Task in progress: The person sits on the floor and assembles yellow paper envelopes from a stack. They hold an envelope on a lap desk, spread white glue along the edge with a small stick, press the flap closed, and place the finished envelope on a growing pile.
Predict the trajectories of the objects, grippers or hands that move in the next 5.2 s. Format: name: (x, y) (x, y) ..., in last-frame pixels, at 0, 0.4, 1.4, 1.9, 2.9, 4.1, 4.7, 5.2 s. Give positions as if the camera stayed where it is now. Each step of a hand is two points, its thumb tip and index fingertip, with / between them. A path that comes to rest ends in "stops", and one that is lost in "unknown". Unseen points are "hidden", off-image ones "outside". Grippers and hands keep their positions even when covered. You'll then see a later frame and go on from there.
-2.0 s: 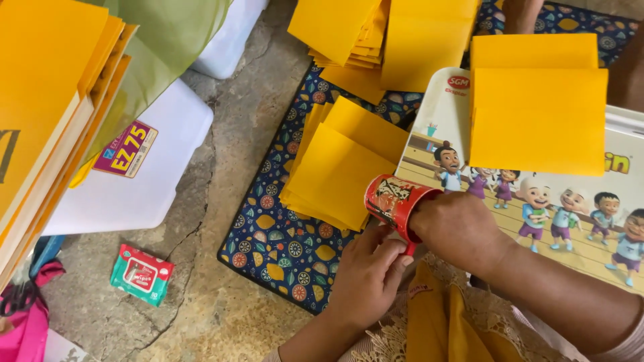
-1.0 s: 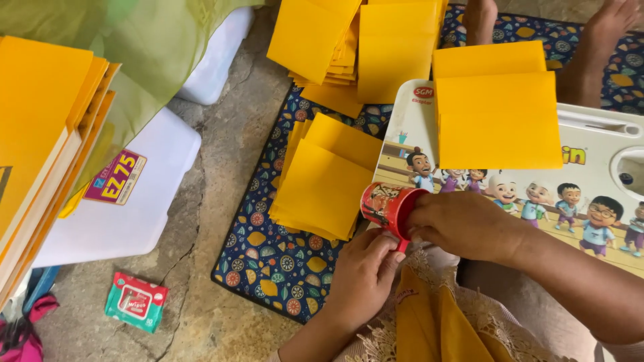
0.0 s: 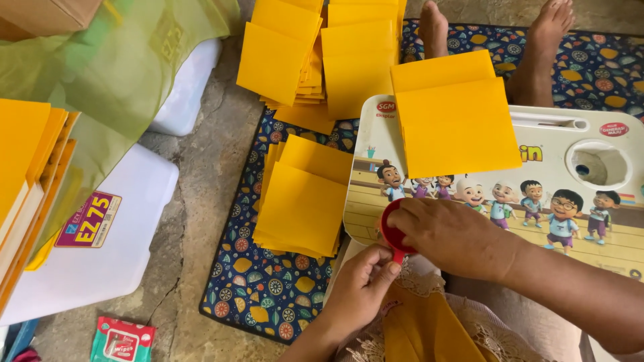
red plastic mug: (397, 225) (405, 227) (356, 234) (285, 218) hidden (224, 195) stops
small off-white wad: hidden hidden hidden (368, 219) hidden (582, 144) (577, 156) (577, 153)
left hand: (400, 268)/(398, 269) (407, 271)/(404, 272) (369, 272)/(367, 270) (294, 255)/(300, 251) (331, 179)/(321, 164) (506, 176)/(487, 141) (498, 148)/(502, 119) (503, 147)/(493, 118)
right hand: (417, 238)/(404, 222) (421, 241)/(413, 234) (395, 243)/(378, 232) (372, 220)/(357, 226) (637, 179)/(631, 171) (583, 152)/(590, 138) (588, 164)/(593, 148) (585, 158)/(590, 149)

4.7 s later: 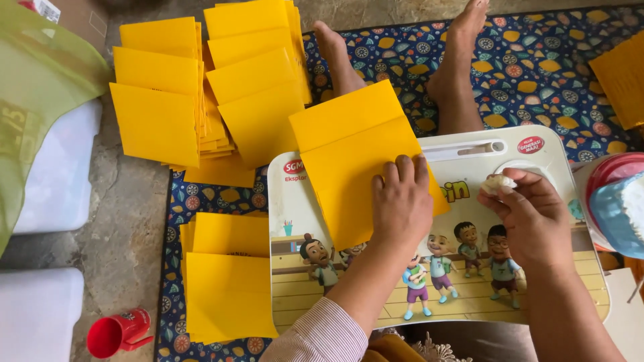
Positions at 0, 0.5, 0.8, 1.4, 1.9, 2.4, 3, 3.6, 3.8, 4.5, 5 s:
small off-white wad: (497, 185) (496, 181) (494, 187) (508, 182) (503, 184) (451, 190) (400, 194) (394, 195) (412, 193) (505, 197) (514, 258)
stack of yellow envelopes: (366, 164) (370, 157) (373, 160) (373, 159) (371, 161) (381, 186) (379, 185) (379, 185) (379, 185) (379, 185) (390, 187)
left hand: (419, 189)/(415, 156) (420, 200)/(404, 167) (385, 222)/(349, 190) (383, 200)/(366, 174) (384, 201)/(379, 166) (383, 229)/(371, 182) (389, 231)/(364, 178) (388, 232)/(361, 177) (384, 231)/(356, 178) (383, 231)/(361, 182) (400, 243)/(409, 213)
right hand: (509, 193)/(510, 174) (505, 185)/(508, 174) (503, 191)/(505, 179) (519, 187)/(528, 168) (513, 188)/(518, 170) (459, 194)/(460, 183) (410, 197)/(404, 189) (407, 192)/(397, 190) (424, 188)/(414, 190) (506, 210)/(527, 192) (517, 273)/(517, 251)

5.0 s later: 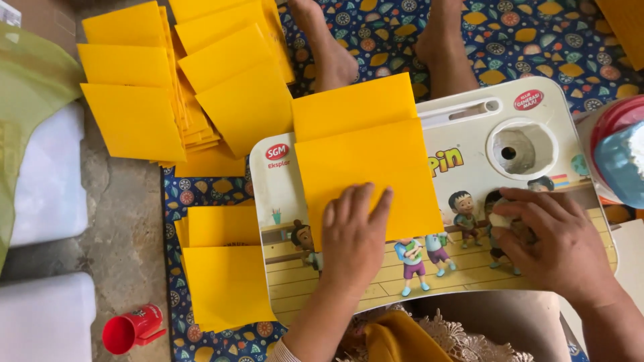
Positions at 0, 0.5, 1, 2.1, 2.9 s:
small off-white wad: (502, 218) (506, 203) (424, 171) (354, 163) (512, 168)
left hand: (381, 220)/(386, 188) (417, 238)/(397, 203) (409, 233)/(390, 197) (409, 237)/(389, 196) (414, 230)/(398, 197)
right hand: (506, 234)/(505, 211) (527, 213)/(516, 194) (433, 176)/(434, 164) (364, 171)/(360, 165) (517, 176)/(528, 163)

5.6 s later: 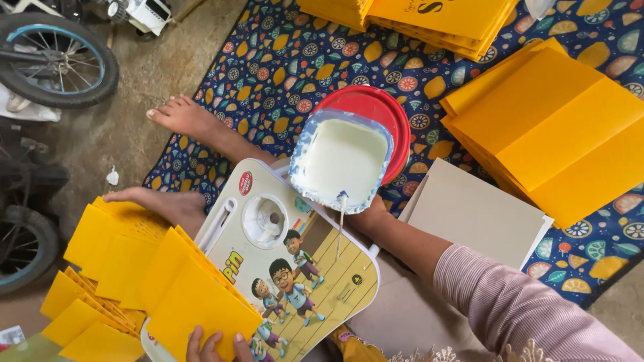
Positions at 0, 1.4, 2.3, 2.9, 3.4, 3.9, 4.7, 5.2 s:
crumpled white tissue: hidden outside (180, 337) (147, 355) (207, 306) outside (180, 344) (188, 332)
left hand: (238, 336)/(221, 339) outside outside outside outside outside outside outside
right hand: (340, 201)/(341, 187) outside (181, 341)/(172, 337) (144, 354)/(135, 353) (207, 305)/(204, 303) outside (186, 351)/(175, 346) outside/(220, 356)

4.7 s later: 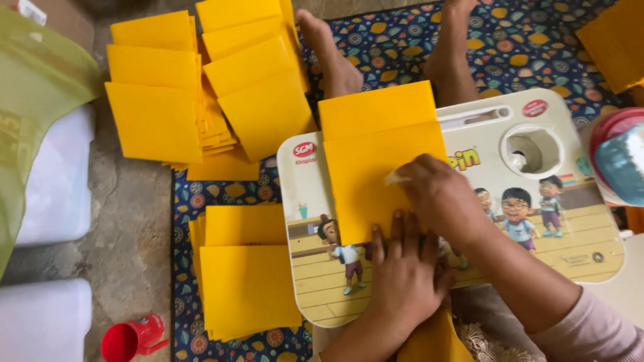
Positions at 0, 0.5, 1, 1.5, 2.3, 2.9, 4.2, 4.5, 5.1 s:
stack of yellow envelopes: (385, 163) (385, 163) (385, 163) (395, 161) (386, 169) (401, 208) (339, 230) (239, 281) (223, 285)
crumpled white tissue: (394, 178) (440, 174) (494, 170) (543, 222) (543, 222) (533, 211) hidden hidden hidden
left hand: (455, 270)/(432, 223) (462, 269)/(425, 222) (458, 263)/(427, 220) (369, 212)/(322, 187) (367, 257)/(332, 225) (365, 272)/(332, 242) (294, 300)/(269, 264) (201, 344)/(176, 321) (263, 283)/(234, 266)
right hand: (413, 188)/(401, 175) (470, 230)/(467, 216) (503, 178)/(509, 172) (587, 250)/(602, 199) (537, 220)/(485, 176) (540, 224)/(541, 205) unknown

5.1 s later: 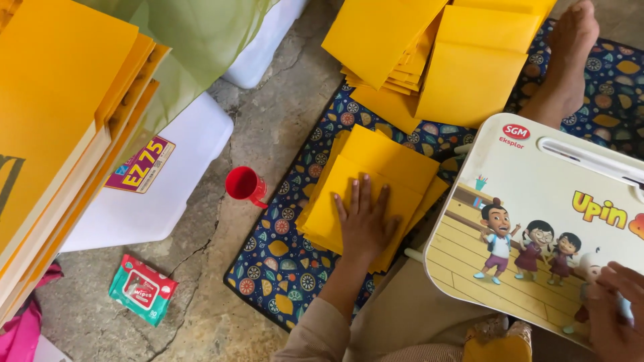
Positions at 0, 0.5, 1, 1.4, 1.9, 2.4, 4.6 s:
stack of yellow envelopes: (369, 193) (366, 196) (479, 226) stops
left hand: (397, 216)/(385, 185) (384, 212)/(374, 181) (408, 188)/(418, 176) outside outside outside unknown
right hand: (599, 291)/(609, 276) (572, 286)/(578, 270) outside outside outside outside outside

